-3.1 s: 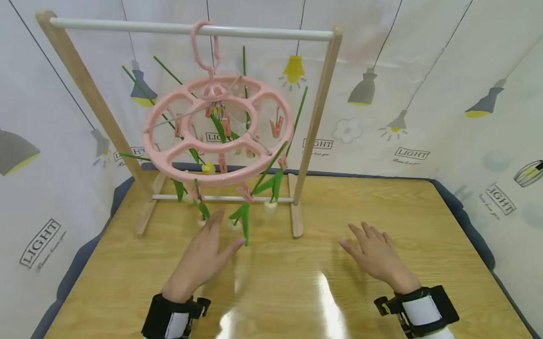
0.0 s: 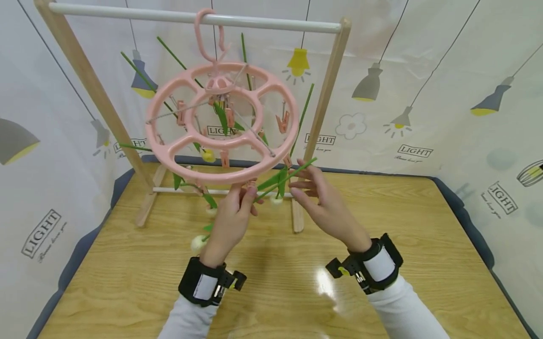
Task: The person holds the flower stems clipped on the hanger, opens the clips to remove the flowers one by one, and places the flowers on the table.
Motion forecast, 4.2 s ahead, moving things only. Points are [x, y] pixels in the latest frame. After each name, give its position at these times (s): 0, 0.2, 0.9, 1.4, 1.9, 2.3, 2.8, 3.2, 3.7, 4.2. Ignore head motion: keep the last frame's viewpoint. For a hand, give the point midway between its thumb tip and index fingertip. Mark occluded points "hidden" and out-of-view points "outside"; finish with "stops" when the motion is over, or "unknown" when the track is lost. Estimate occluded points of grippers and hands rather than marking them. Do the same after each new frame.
white artificial tulip: [260, 197] [261, 197] [260, 198] [258, 196] [259, 197] [270, 200] [291, 199] [301, 198] [317, 193] [334, 191]
left hand: [258, 181] [259, 180] [257, 183] [255, 185] [253, 185] [247, 185] [240, 186] [232, 184] [225, 181] [220, 181]
right hand: [292, 175] [293, 172] [289, 171] [285, 172] [285, 170] [299, 167] [317, 161] [326, 158] [337, 150] [352, 146]

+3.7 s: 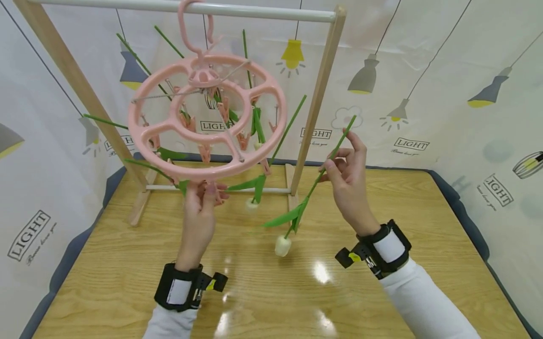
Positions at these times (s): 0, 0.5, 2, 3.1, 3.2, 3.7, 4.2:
white artificial tulip: hidden hidden [384, 181] [392, 211] [392, 211] [382, 218] [367, 231]
left hand: [218, 179] [213, 179] [208, 180] stops
right hand: [333, 146] [348, 141] [382, 130] [384, 166] [382, 167] [371, 176] [355, 187]

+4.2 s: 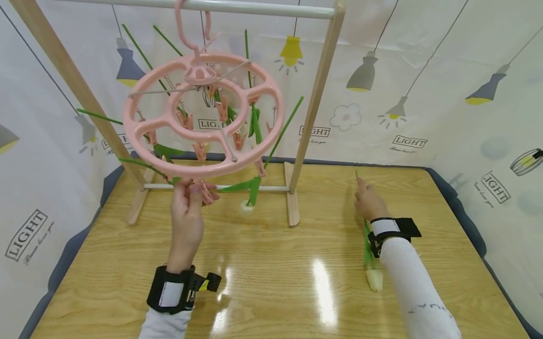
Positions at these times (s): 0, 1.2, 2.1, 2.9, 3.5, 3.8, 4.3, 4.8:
white artificial tulip: [269, 157] [269, 157] [269, 157] [269, 157] [274, 161] [272, 163] [264, 171] [257, 178]
left hand: [205, 178] [204, 180] [192, 180] [189, 178] [203, 178] [227, 182] [236, 188] [242, 180]
right hand: [354, 185] [352, 197] [353, 167] [274, 150] [264, 161] [260, 165] [257, 171] [244, 178]

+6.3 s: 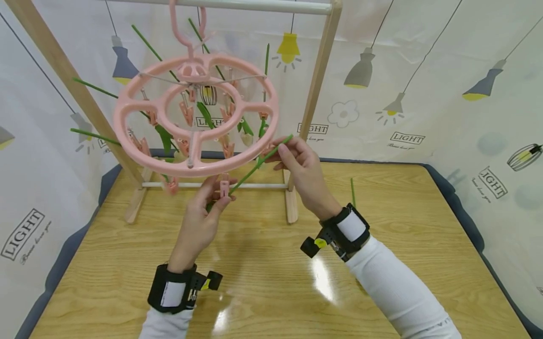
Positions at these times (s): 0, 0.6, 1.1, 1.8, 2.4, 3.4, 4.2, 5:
white artificial tulip: [238, 186] [236, 188] [239, 188] [236, 192] [236, 192] [256, 194] [286, 189] [311, 183]
left hand: [232, 182] [232, 180] [232, 180] [230, 183] [229, 183] [217, 183] [210, 180] [205, 180]
right hand: [276, 148] [271, 162] [274, 154] [268, 157] [270, 160] [282, 150] [311, 142] [332, 130]

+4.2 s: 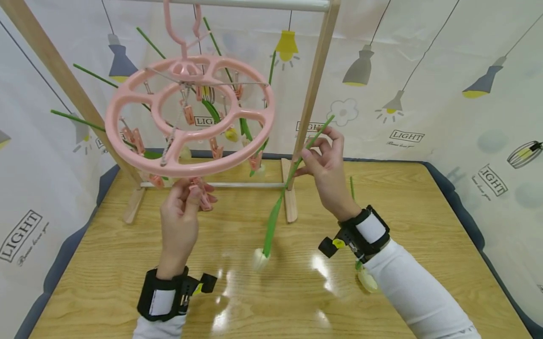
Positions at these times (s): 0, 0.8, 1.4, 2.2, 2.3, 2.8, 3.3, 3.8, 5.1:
white artificial tulip: [285, 188] [309, 182] [340, 172] [386, 170] [393, 173] [406, 184] [409, 204] [394, 217] [376, 226]
left hand: [208, 180] [203, 180] [199, 181] [197, 181] [196, 181] stops
right hand: [309, 141] [331, 129] [363, 117] [401, 119] [405, 123] [410, 135] [398, 154] [378, 169] [360, 184]

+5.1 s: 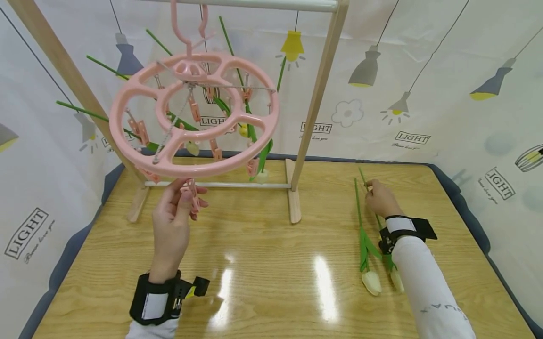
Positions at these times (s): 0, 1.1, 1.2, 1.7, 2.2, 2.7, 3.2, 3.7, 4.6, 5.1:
white artificial tulip: [270, 140] [270, 140] [270, 140] [270, 140] [270, 140] [270, 140] [270, 140] [270, 140] [278, 137] [284, 145]
left hand: [196, 181] [194, 182] [194, 182] [194, 183] [194, 182] [195, 181] [190, 180] [186, 180] [184, 178] [182, 177]
right hand: [364, 186] [364, 192] [363, 193] [362, 194] [362, 195] [336, 186] [279, 180] [275, 140] [269, 145] [272, 154]

